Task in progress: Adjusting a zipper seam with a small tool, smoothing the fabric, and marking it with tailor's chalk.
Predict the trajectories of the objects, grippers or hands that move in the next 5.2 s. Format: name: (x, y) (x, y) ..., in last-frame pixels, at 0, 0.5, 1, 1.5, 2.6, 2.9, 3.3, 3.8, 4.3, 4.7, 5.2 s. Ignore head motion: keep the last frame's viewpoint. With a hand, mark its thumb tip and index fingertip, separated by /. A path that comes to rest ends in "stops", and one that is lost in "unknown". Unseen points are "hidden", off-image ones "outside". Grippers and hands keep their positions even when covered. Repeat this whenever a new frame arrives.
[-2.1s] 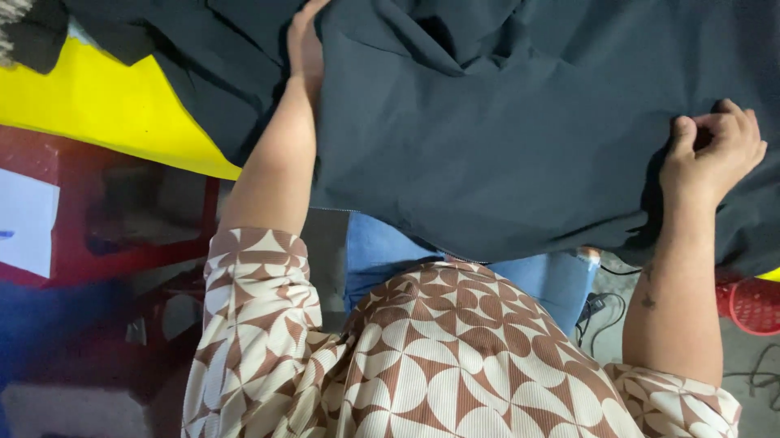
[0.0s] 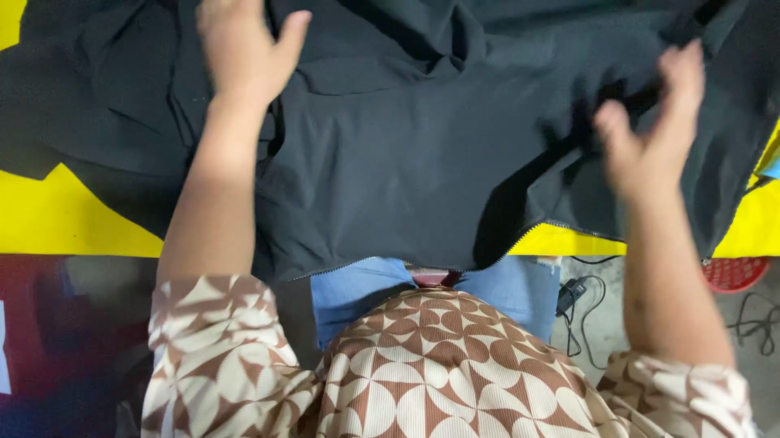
dark grey zippered jacket: (402, 128) (406, 128) (416, 137) (409, 143) (408, 120) (404, 119) (399, 112) (426, 101) (426, 101) (418, 92) (423, 99)
left hand: (280, 18)/outside (195, 160)/(145, 150) (143, 152)/(153, 131) (294, 154)/(287, 138) (421, 184)/(415, 177) (386, 58)/(371, 5) (428, 153)/(411, 100) (439, 198)/(420, 131) (435, 227)/(435, 163) (436, 217)/(435, 164) (435, 203)/(428, 160)
right hand: (610, 106)/(669, 55) (594, 218)/(610, 181) (697, 231)/(711, 185) (659, 181)/(696, 148) (412, 193)/(430, 135) (409, 198)/(432, 134) (408, 204)/(433, 137) (453, 227)/(491, 170) (452, 225)/(487, 170) outside (621, 41)/(643, 15)

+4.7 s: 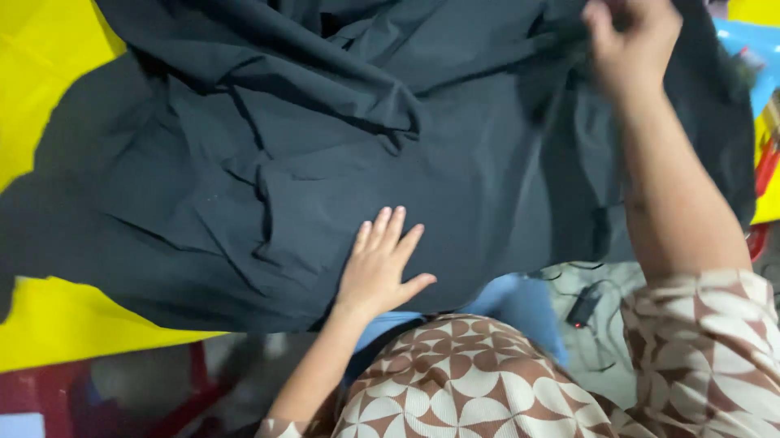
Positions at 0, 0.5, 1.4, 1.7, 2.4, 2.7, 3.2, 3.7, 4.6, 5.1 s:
wooden stick with blue-grey cloth tip: hidden (691, 56) (683, 64) (680, 50) (674, 18) (672, 5) (672, 6) (675, 2) (673, 4) (633, 65)
left hand: (432, 276)/(419, 225) (428, 261)/(412, 223) (428, 263)/(412, 225) (427, 264)/(411, 226) (417, 252)/(405, 226) (413, 252)/(405, 227) (411, 251)/(404, 228) (408, 250)/(399, 230) (408, 247)/(399, 226) (386, 235)/(380, 218)
right hand: (598, 3)/(611, 16) (564, 78)/(576, 52) (681, 76)/(698, 79) outside/(697, 4) (662, 38)/(689, 4) (673, 21)/(667, 14) (678, 16)/(679, 8) (668, 16)/(664, 6) (653, 17)/outside (629, 83)/(625, 72)

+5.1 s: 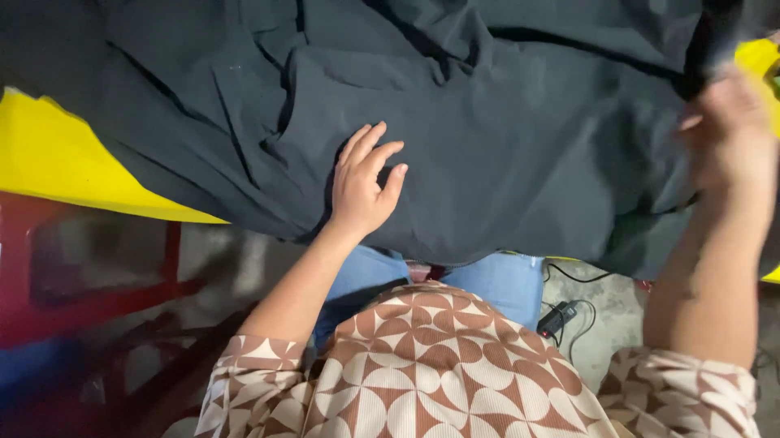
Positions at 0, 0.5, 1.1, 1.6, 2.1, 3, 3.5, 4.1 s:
wooden stick with blue-grey cloth tip: (724, 67) (447, 143) (455, 114) (453, 114) (457, 105) (462, 131) (456, 124) (455, 124)
left hand: (404, 165)/(403, 147) (385, 140)/(370, 106) (398, 149)/(369, 92) (398, 147)/(369, 91) (398, 148)/(370, 91) (373, 129)/(377, 98) stops
right hand: (707, 90)/(706, 79) (433, 146)/(421, 135) (408, 113)/(394, 95) (400, 114)/(395, 90) (397, 108)/(395, 87) (402, 140)/(401, 122) (398, 140)/(396, 120) (396, 131)/(398, 113)

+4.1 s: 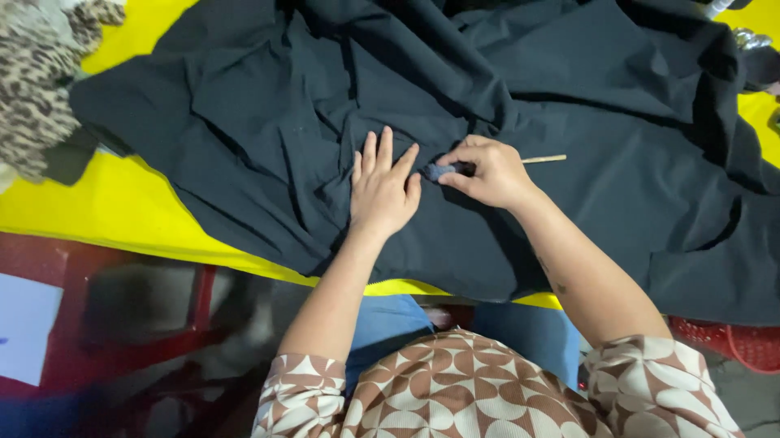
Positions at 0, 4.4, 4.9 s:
right hand: (439, 174)/(440, 158) (430, 164)/(430, 149) (459, 173)/(460, 155)

